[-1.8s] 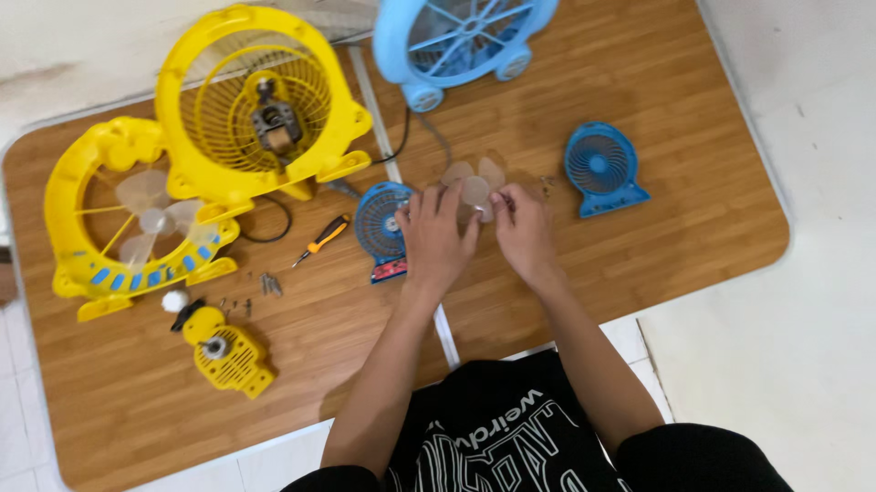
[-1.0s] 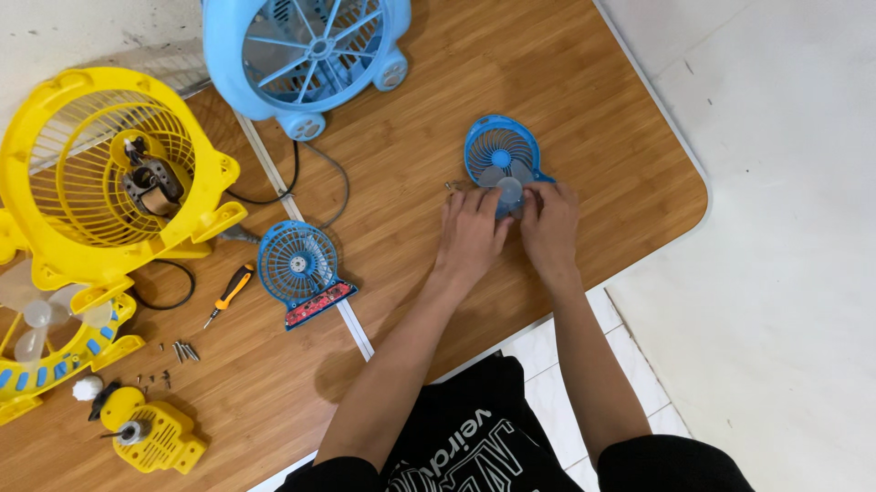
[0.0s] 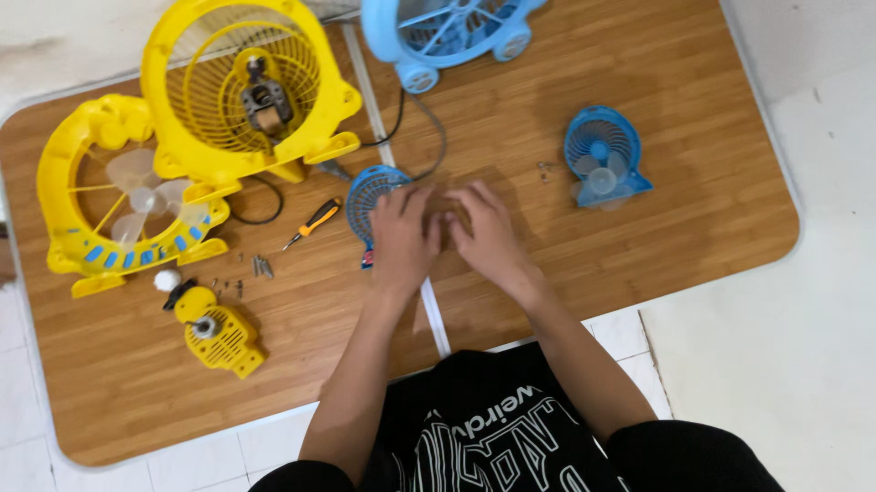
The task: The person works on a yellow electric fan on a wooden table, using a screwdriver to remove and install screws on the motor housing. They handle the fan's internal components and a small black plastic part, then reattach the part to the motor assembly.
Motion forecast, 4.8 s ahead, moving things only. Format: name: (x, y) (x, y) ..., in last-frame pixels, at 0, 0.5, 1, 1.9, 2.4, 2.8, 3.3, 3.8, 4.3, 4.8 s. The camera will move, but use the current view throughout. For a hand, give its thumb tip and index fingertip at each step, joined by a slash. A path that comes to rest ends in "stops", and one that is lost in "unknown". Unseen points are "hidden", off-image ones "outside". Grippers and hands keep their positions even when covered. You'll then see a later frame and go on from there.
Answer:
small blue fan half with red battery: (370, 208) (382, 212) (389, 202) (534, 120) (545, 121) (565, 122) (575, 121) (567, 105) stops
small blue spiral fan grille: (602, 150) (602, 150) (602, 150) (602, 150) (654, 158) (669, 151) (679, 147) (655, 133) stops
orange and black screwdriver: (312, 224) (312, 224) (312, 224) (312, 224) (312, 224) (312, 224) (312, 224) (312, 224) (325, 222) (339, 220)
left hand: (433, 221)/(430, 189) (383, 281)/(363, 242) (379, 267)/(370, 236) (540, 169)/(541, 148) (551, 167)/(554, 144) (567, 167)/(574, 142) (579, 173)/(582, 138) (509, 190)/(507, 158) (353, 232)/(336, 207) (333, 247)/(312, 214)
right hand: (449, 217)/(446, 195) (404, 262)/(389, 241) (417, 252)/(399, 231) (576, 161)/(566, 132) (602, 169)/(618, 125) (625, 165)/(639, 122) (628, 165)/(647, 115) (538, 173)/(541, 126) (381, 223)/(364, 187) (349, 240)/(324, 206)

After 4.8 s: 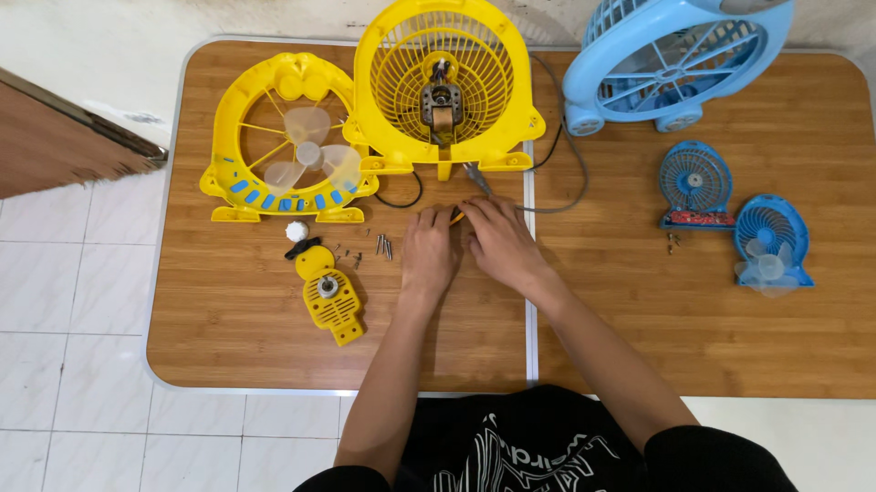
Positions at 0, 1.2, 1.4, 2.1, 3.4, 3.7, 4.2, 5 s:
orange and black screwdriver: (456, 217) (407, 198) (409, 199) hidden (399, 208) stops
yellow fan housing with motor: (442, 85) (442, 85) (442, 85) (445, 80) (447, 82) (468, 107) (526, 160) (544, 198)
left hand: (454, 240)/(451, 204) (408, 219)/(398, 199) (408, 220)/(398, 197) (425, 154)/(407, 123) (387, 115)/(342, 78) (408, 142)/(362, 104) (466, 193)/(429, 153) (486, 235)/(451, 194)
right hand: (473, 239)/(464, 201) (454, 230)/(448, 197) (455, 231)/(449, 197) (488, 150)/(483, 129) (518, 109)/(542, 80) (542, 134)/(568, 105) (593, 198)/(623, 175) (610, 230)/(638, 205)

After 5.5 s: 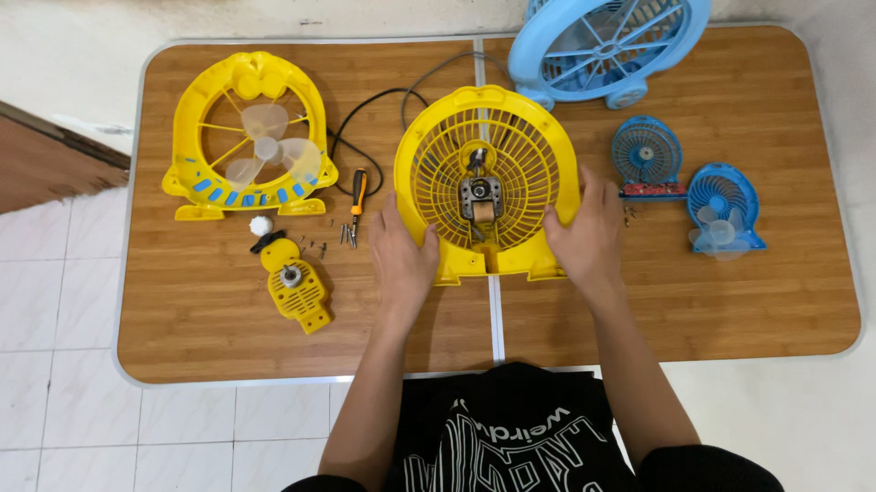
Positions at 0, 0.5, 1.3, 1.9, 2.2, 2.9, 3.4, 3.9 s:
metal motor rotor with shaft: (292, 275) (292, 275) (291, 288) (317, 254) (384, 209) (471, 186) (475, 177) (482, 182)
left hand: (431, 228)/(390, 192) (363, 243)/(338, 212) (303, 298)/(284, 281) (329, 261)/(304, 237) (393, 222)/(380, 192) (481, 197)/(473, 167) (481, 190)/(478, 161) (476, 187)/(477, 173)
right hand: (551, 208)/(582, 168) (388, 225)/(381, 192) (292, 288)/(289, 284) (316, 254)/(313, 250) (386, 210)/(384, 204) (485, 186)/(477, 168) (485, 179)/(483, 161) (485, 185)/(484, 164)

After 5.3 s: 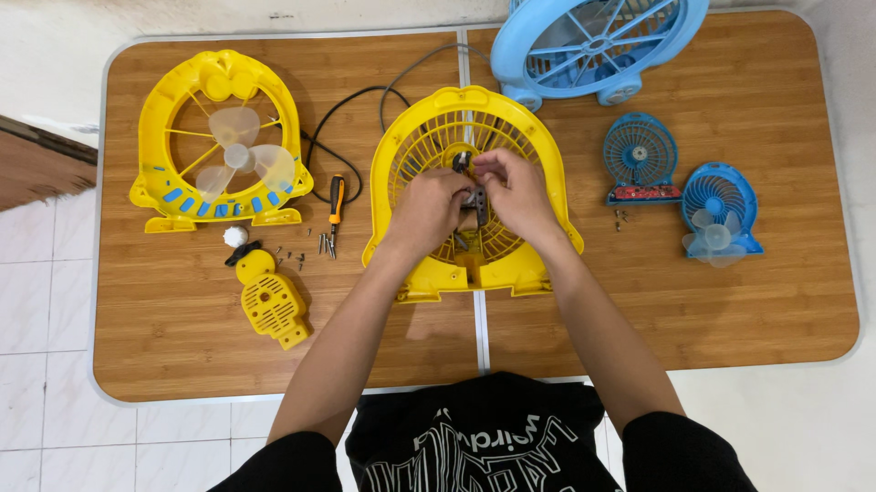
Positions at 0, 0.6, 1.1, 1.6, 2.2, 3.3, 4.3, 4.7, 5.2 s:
left hand: (461, 193)/(470, 187) (461, 194)/(469, 189) (459, 193)/(468, 189) (458, 194)/(465, 191) (468, 201)/(461, 193) (469, 210)/(461, 205) (469, 208)/(463, 201) (452, 201)/(451, 181) (432, 182)/(430, 169)
right hand: (488, 175)/(477, 163) (476, 187)/(462, 173) (468, 193)/(462, 186) (474, 191)/(464, 187) (470, 196)/(462, 188) (468, 207)/(455, 186) (468, 206)/(458, 181) (471, 201)/(463, 182) (503, 161)/(492, 146)

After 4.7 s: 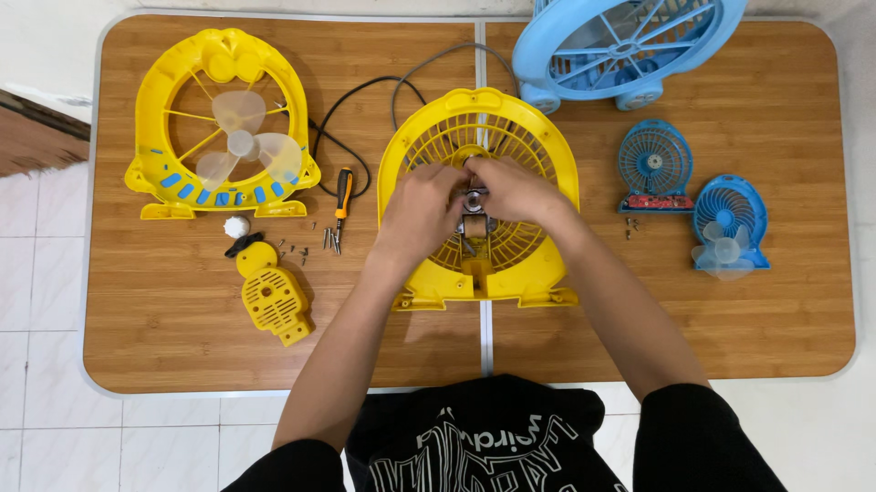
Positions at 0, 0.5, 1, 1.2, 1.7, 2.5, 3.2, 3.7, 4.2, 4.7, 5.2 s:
left hand: (461, 202)/(462, 180) (442, 181)/(441, 167) (458, 175)/(476, 160) (455, 179)/(463, 163) (456, 175)/(460, 161) (457, 176)/(462, 158) (452, 197)/(457, 190) (448, 199)/(454, 186) (448, 198)/(456, 187) (449, 199)/(456, 188) (436, 200)/(439, 181)
right hand: (478, 200)/(471, 180) (516, 162)/(505, 145) (505, 167)/(499, 151) (506, 168)/(498, 153) (507, 175)/(489, 160) (507, 189)/(483, 156) (487, 206)/(479, 193) (487, 205)/(483, 201) (487, 204)/(487, 201) (483, 207)/(489, 199) (449, 201)/(448, 181)

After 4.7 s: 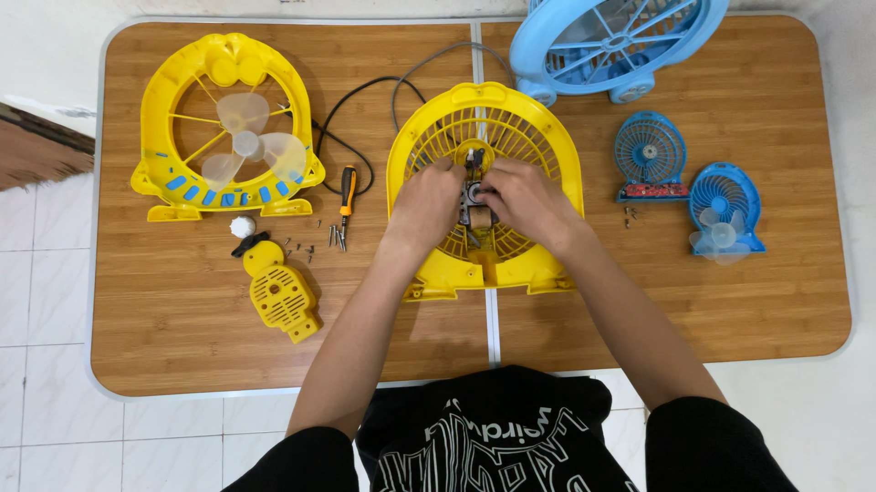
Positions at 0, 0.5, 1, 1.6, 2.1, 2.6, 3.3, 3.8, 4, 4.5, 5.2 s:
yellow slotted motor cover: (281, 291) (281, 291) (281, 291) (289, 278) (296, 279) (305, 283) (314, 287) (310, 284) (307, 284) (304, 286) (314, 296)
left hand: (449, 193)/(455, 183) (438, 193)/(440, 173) (310, 230)/(300, 212) (324, 286)/(278, 258) (316, 283)/(278, 263) (305, 283)/(273, 266) (296, 288)/(269, 276) (292, 286)/(264, 275) (290, 281)/(265, 267) (265, 252)/(251, 235) (264, 254)/(253, 245)
right hand: (482, 199)/(488, 192) (451, 193)/(450, 173) (346, 225)/(343, 210) (342, 279)/(332, 262) (343, 284)/(325, 269) (322, 315)/(317, 246) (342, 312)/(315, 251) (328, 309)/(314, 248) (322, 293)/(311, 243) (315, 270)/(295, 236) (296, 245)/(292, 217)

